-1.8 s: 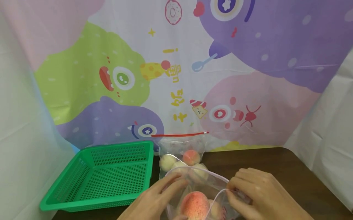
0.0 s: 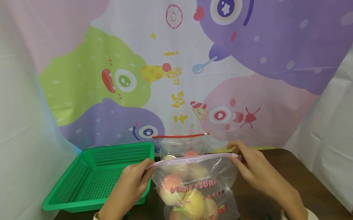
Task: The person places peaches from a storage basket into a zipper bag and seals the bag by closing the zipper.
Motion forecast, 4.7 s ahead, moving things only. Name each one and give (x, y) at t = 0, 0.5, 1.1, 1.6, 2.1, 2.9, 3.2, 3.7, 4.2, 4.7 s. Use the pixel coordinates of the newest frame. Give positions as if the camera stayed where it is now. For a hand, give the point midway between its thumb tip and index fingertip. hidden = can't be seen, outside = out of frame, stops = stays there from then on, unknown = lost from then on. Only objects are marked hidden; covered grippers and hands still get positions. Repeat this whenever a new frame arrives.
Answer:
clear printed bag of peaches with pink zipper: (195, 191) (191, 193) (189, 201) (193, 208) (195, 209) (194, 209) (194, 209) (193, 209) (192, 207) (191, 206)
left hand: (156, 167) (159, 166) (189, 182) (197, 190) (195, 191) (193, 190) (192, 189) (192, 189) stops
right hand: (224, 153) (217, 164) (202, 185) (194, 193) (194, 196) (197, 194) (198, 194) (199, 194) stops

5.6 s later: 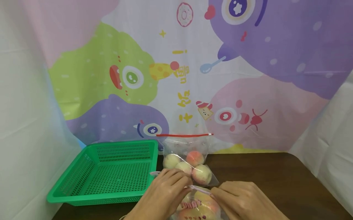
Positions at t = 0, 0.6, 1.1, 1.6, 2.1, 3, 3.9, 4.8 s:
left hand: (190, 183) (188, 183) (185, 181) (184, 183) (188, 183) (183, 180) (178, 178) (175, 174)
right hand: (209, 193) (210, 192) (211, 191) (208, 194) (206, 198) (209, 195) (214, 192) (217, 192)

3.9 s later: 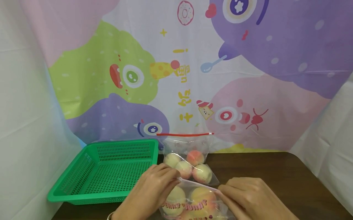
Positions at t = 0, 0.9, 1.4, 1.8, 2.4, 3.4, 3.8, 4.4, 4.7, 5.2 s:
clear printed bag of peaches with pink zipper: (190, 205) (190, 203) (190, 202) (191, 202) (191, 200) (192, 199) stops
left hand: (179, 177) (175, 174) (171, 172) (170, 172) (168, 172) (165, 170) (162, 169) (159, 168) (157, 168) (155, 166)
right hand: (214, 192) (217, 193) (219, 193) (220, 193) (223, 193) (224, 192) (226, 193) (227, 192) (227, 192) (228, 189)

